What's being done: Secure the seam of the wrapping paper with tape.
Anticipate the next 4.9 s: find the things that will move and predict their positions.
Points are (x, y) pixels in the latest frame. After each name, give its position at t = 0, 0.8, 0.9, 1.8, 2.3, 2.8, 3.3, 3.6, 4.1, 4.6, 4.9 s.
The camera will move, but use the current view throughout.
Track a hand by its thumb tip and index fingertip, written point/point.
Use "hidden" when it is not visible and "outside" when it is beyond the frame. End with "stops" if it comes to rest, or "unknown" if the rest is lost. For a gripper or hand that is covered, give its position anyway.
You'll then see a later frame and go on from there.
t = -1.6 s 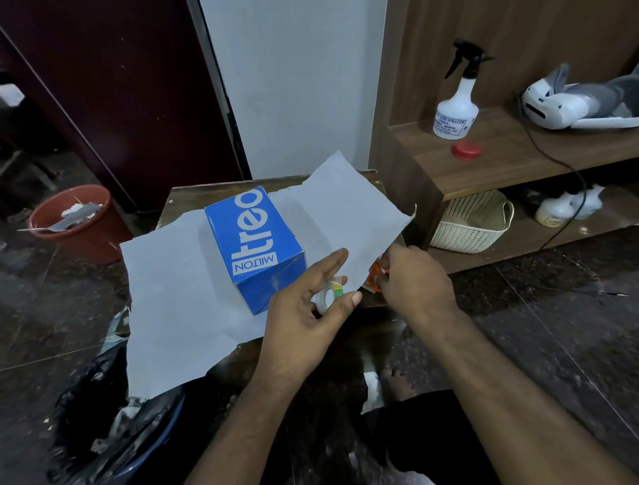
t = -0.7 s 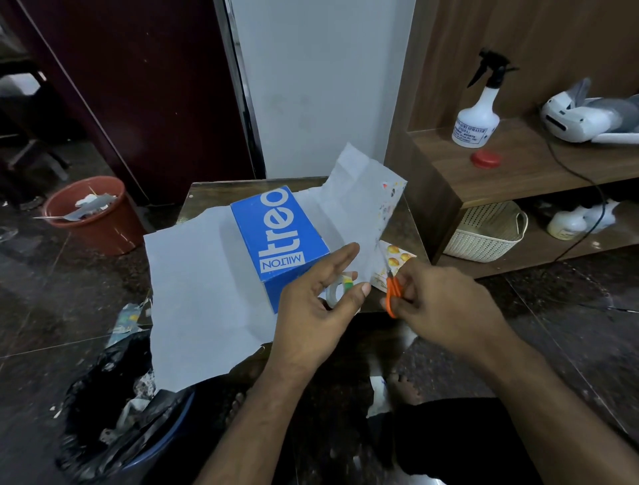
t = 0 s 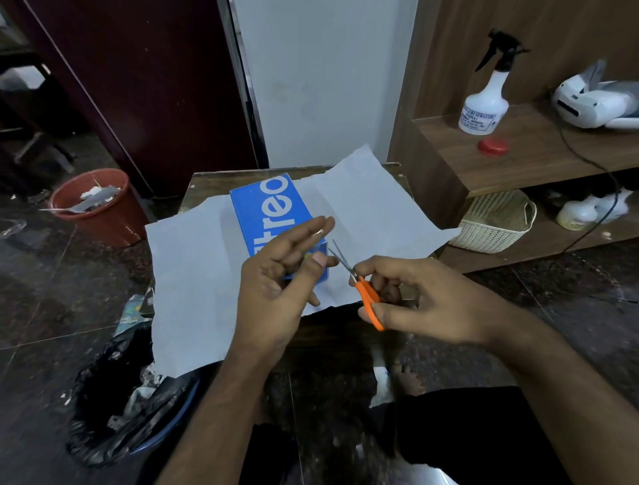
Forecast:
orange-handled scissors: (361, 285) (386, 299) (385, 299) (387, 297) (381, 300) (385, 297) (432, 233) (445, 263) (445, 295) (417, 271) hidden
small roll of clear tape: (315, 262) (324, 281) (327, 282) (336, 288) (331, 288) (323, 281) (340, 284) (351, 281) (353, 283) (347, 288) (350, 284)
left hand: (316, 251)/(318, 217) (343, 280)/(351, 245) (345, 283)/(356, 248) (347, 287)/(362, 259) (342, 285)/(357, 256) (333, 281)/(347, 249) (356, 280)/(368, 247) (371, 275)/(380, 242) (375, 280)/(385, 246) (372, 282)/(382, 248) (374, 277)/(376, 241)
right hand: (366, 312)/(352, 287) (394, 332)/(374, 299) (393, 330)/(372, 300) (399, 317)/(379, 299) (391, 330)/(369, 301) (396, 331)/(375, 298) (421, 251)/(439, 235) (443, 275)/(458, 278) (449, 305)/(461, 301) (412, 276)/(411, 266) (395, 246)/(401, 263)

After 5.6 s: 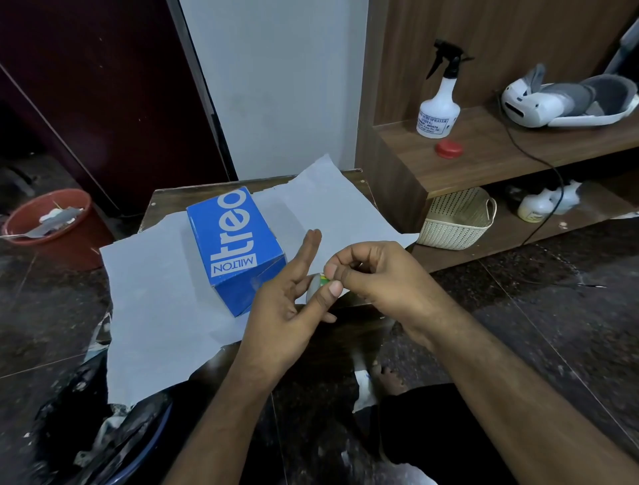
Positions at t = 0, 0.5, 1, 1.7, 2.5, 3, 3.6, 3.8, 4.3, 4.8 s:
small roll of clear tape: (318, 286) (310, 267) (323, 264) (405, 230) (330, 382) (285, 476) stops
patterned wrapping paper sheet: (236, 282) (236, 282) (236, 282) (236, 282) (231, 283) (223, 277) (223, 277) (223, 277) (223, 277) (248, 274)
blue Treo box: (236, 246) (236, 246) (236, 246) (236, 246) (236, 246) (236, 246) (236, 246) (236, 246) (229, 228) (242, 244)
left hand: (338, 283)/(314, 229) (325, 268)/(297, 219) (346, 268)/(306, 210) (386, 283)/(346, 212) (318, 255)/(280, 213) (305, 248)/(265, 205) (284, 254)/(270, 211) (275, 250)/(267, 214) (268, 252)/(268, 233) (218, 243)/(232, 238)
right hand: (331, 269)/(325, 273) (330, 247)/(326, 256) (337, 248)/(351, 233) (393, 229)/(423, 195) (343, 269)/(339, 244) (329, 214)/(322, 214) (311, 238)/(306, 247) (315, 228)/(313, 237) (361, 229)/(390, 178) (346, 241)/(361, 178)

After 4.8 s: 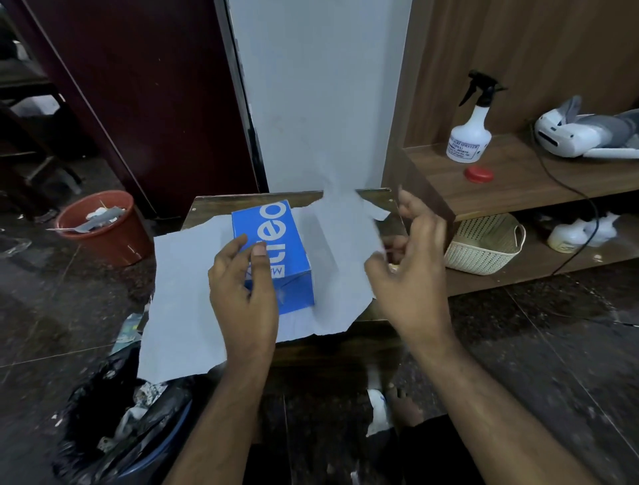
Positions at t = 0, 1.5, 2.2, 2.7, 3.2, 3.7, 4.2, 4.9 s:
patterned wrapping paper sheet: (285, 280) (288, 269) (290, 274) (286, 274) (299, 274) (295, 275) (301, 285) (311, 275)
left hand: (259, 249)/(270, 245) (273, 259)/(281, 265) (223, 269)/(209, 273) (210, 282)/(204, 294) (260, 227)/(251, 250) (245, 240)/(221, 256) (273, 239)/(250, 260) (288, 237)/(274, 253)
right hand: (377, 257)/(396, 198) (316, 244)/(346, 208) (312, 258)/(322, 211) (311, 258)/(314, 215) (314, 259)/(313, 214) (317, 269)/(302, 214) (272, 253)/(299, 201) (300, 275)/(324, 177)

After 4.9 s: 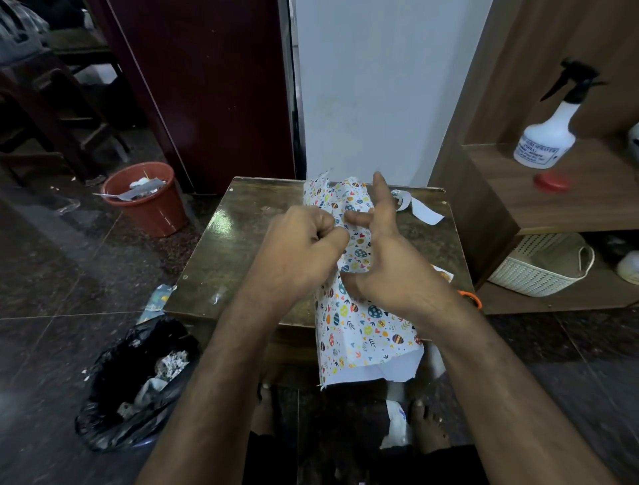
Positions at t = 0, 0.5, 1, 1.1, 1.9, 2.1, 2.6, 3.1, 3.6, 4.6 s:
left hand: (332, 234)/(317, 252) (351, 238)/(332, 258) (341, 237)/(327, 261) (343, 238)/(329, 263) (349, 251)/(349, 249) (346, 246)/(347, 230) (353, 247)/(325, 195) (350, 246)/(332, 205) (351, 243)/(351, 210) (349, 241)/(343, 211)
right hand: (340, 278)/(382, 170) (369, 283)/(383, 188) (344, 238)/(349, 166) (345, 239)/(352, 165) (346, 232)/(387, 172) (349, 231)/(393, 172) (365, 195)/(348, 199) (363, 205)/(353, 206) (360, 203)/(350, 215) (364, 230)/(366, 210)

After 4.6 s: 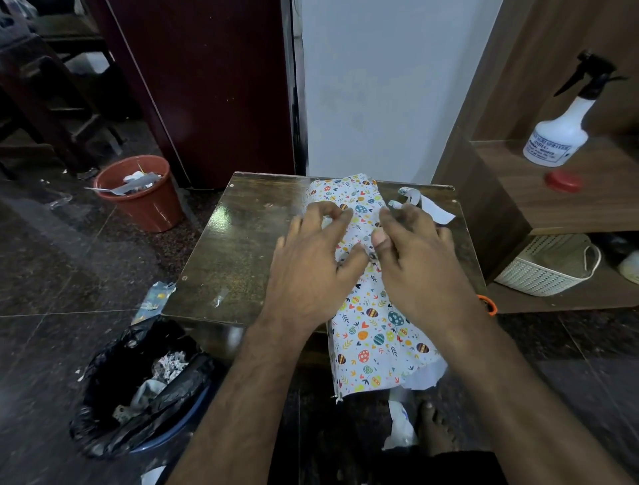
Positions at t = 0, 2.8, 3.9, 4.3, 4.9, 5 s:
small roll of clear tape: hidden hidden (336, 351) (325, 306) (319, 333) (326, 336)
patterned wrapping paper sheet: (366, 283) hidden (337, 241) stops

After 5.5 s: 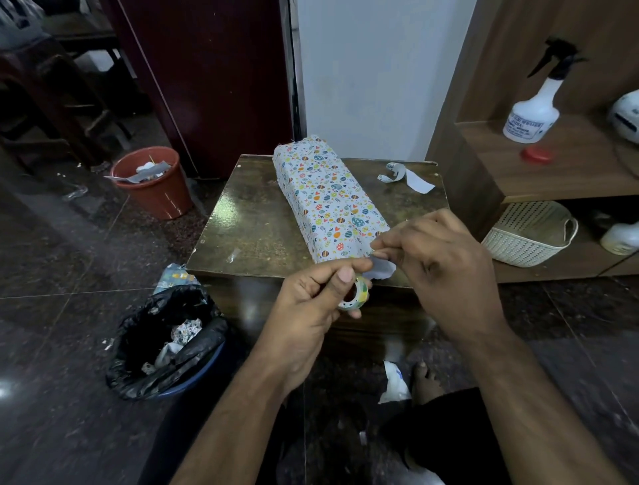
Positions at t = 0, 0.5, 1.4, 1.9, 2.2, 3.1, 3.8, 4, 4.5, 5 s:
orange-handled scissors: (441, 258) (441, 258) (441, 258) (441, 258) (441, 258) (432, 252) (406, 219) (379, 247) (364, 267) (366, 268)
small roll of clear tape: (353, 292) (332, 295) (324, 301) (339, 300) (361, 289) (413, 304) (367, 289) (339, 256) (313, 256) (321, 262)
left hand: (350, 272)/(369, 267) (331, 266)/(347, 252) (357, 299)/(363, 282) (380, 286)/(375, 285) (395, 269)/(389, 284) (423, 268)/(424, 285) (384, 236)/(388, 253) (348, 215)/(346, 231) (322, 213)/(318, 223) (335, 225)/(326, 237)
right hand: (382, 242)/(379, 243) (372, 275)/(363, 254) (366, 289)/(363, 253) (380, 282)/(378, 253) (418, 259)/(422, 235) (433, 260)/(446, 252) (394, 244)/(401, 216) (372, 275)/(374, 241) (374, 298)/(358, 265) (375, 294)/(358, 264)

